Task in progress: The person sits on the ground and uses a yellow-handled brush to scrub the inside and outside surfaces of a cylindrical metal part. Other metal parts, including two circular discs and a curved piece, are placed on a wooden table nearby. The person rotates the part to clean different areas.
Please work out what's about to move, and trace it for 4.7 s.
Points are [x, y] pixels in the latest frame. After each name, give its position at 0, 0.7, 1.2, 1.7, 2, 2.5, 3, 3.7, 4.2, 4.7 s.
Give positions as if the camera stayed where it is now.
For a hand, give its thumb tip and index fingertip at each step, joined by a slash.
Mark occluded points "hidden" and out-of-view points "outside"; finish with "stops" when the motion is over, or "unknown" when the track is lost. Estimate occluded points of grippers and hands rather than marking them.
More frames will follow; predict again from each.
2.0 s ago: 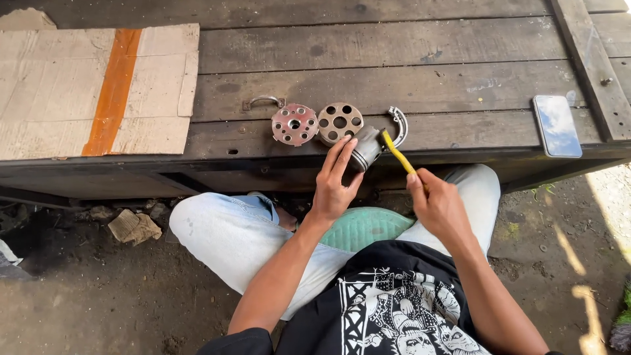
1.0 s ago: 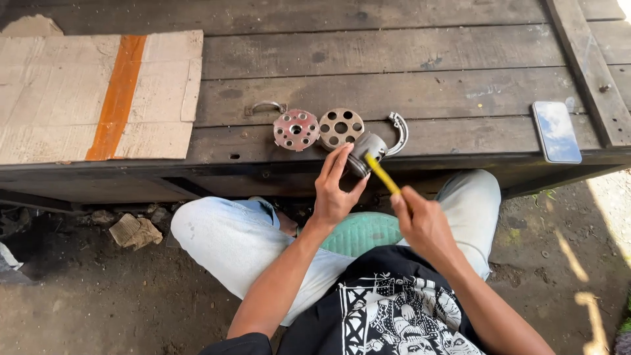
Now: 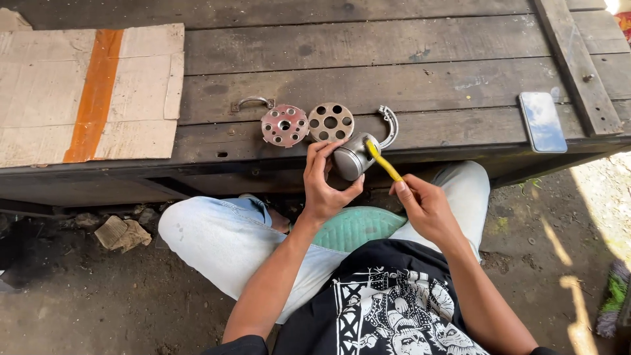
yellow-handled brush: [385, 163] [376, 172] [374, 159] [371, 165] [363, 176] [364, 177] [373, 164] [377, 161] [374, 168] [368, 180]
right hand: [400, 181]/[394, 201] [388, 195]/[392, 216] [388, 178]/[395, 198] [383, 191]/[393, 203] [383, 192]/[392, 211] [379, 195]/[394, 210] [386, 186]/[397, 204] [390, 185]/[397, 204] [385, 191]/[394, 208] [382, 199]/[394, 222]

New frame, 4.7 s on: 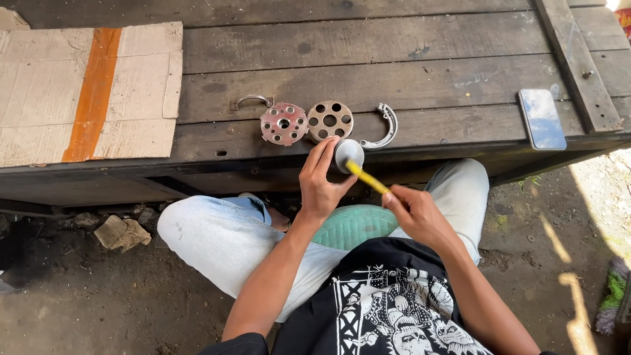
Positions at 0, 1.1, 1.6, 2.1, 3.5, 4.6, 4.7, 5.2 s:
yellow-handled brush: [368, 178] [372, 166] [372, 164] [362, 178] [369, 173] [370, 171] [378, 160] [373, 159]
right hand: [381, 197]/[394, 220] [386, 185]/[394, 208] [382, 187]/[393, 207] [375, 197]/[388, 216] [382, 192]/[393, 211] [385, 187]/[394, 211] [391, 181]/[398, 203] [390, 180]/[401, 201]

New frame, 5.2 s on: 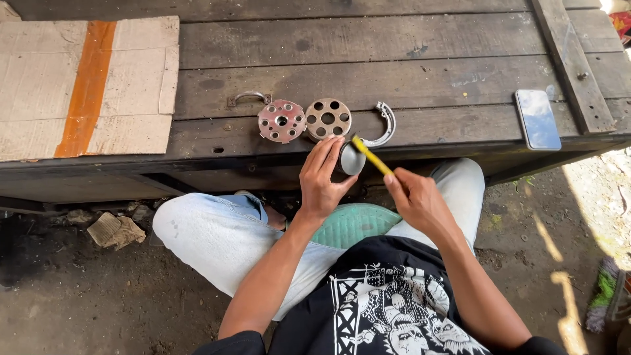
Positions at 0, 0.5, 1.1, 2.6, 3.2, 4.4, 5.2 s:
yellow-handled brush: [372, 157] [365, 173] [376, 159] [363, 176] [378, 164] [371, 162] [364, 175]
right hand: [388, 178]/[399, 200] [379, 192]/[392, 210] [391, 180]/[401, 199] [379, 191]/[394, 207] [388, 189]/[401, 204] [389, 180]/[399, 201] [382, 191]/[394, 211]

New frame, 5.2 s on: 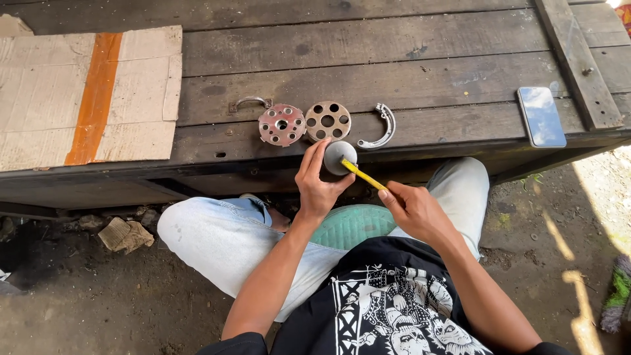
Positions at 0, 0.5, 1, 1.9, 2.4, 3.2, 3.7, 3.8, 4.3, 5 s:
silver cylindrical metal piston: [340, 158] [346, 162] [341, 166] [333, 174] [331, 176] [332, 168] [340, 167] [341, 166] [342, 170] [337, 162]
yellow-handled brush: [364, 176] [398, 148] [368, 169] [360, 175] [358, 177] [353, 171] [357, 176] [362, 170] [363, 168] [368, 171]
left hand: [353, 166]/[330, 140] [361, 175]/[341, 142] [322, 149]/[349, 134] [319, 154]/[354, 142] [315, 158]/[353, 143] [320, 150]/[338, 141] [318, 150]/[335, 138] [322, 148]/[333, 136] [324, 151]/[332, 136] [344, 156]/[330, 137]
right hand: [381, 191]/[394, 211] [413, 171]/[411, 192] [384, 188]/[384, 211] [374, 194]/[375, 216] [372, 195]/[374, 218] [365, 190]/[370, 214] [371, 192]/[376, 217] [373, 189]/[375, 211] [374, 186]/[374, 210] [378, 190]/[375, 210]

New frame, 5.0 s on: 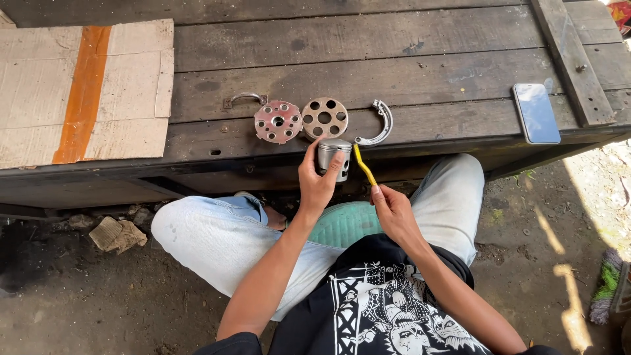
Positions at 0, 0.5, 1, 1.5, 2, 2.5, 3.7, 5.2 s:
silver cylindrical metal piston: [334, 160] [337, 162] [334, 164] [333, 166] [331, 167] [335, 168] [343, 164] [347, 170]
yellow-handled brush: [366, 169] [367, 164] [363, 167] [353, 173] [361, 171] [358, 172] [367, 163] [364, 168]
left hand: [342, 154]/[327, 135] [327, 145]/[344, 148] [333, 151]/[338, 138] [336, 150]/[333, 141] [333, 153]/[329, 142] [337, 151]/[332, 141] [341, 149]/[342, 141] [338, 153]/[339, 148]
right hand: [376, 188]/[373, 208] [376, 185]/[371, 206] [374, 186]/[369, 208] [363, 192]/[360, 212] [371, 190]/[367, 211] [366, 190]/[362, 210] [377, 182]/[372, 202] [371, 185]/[370, 205]

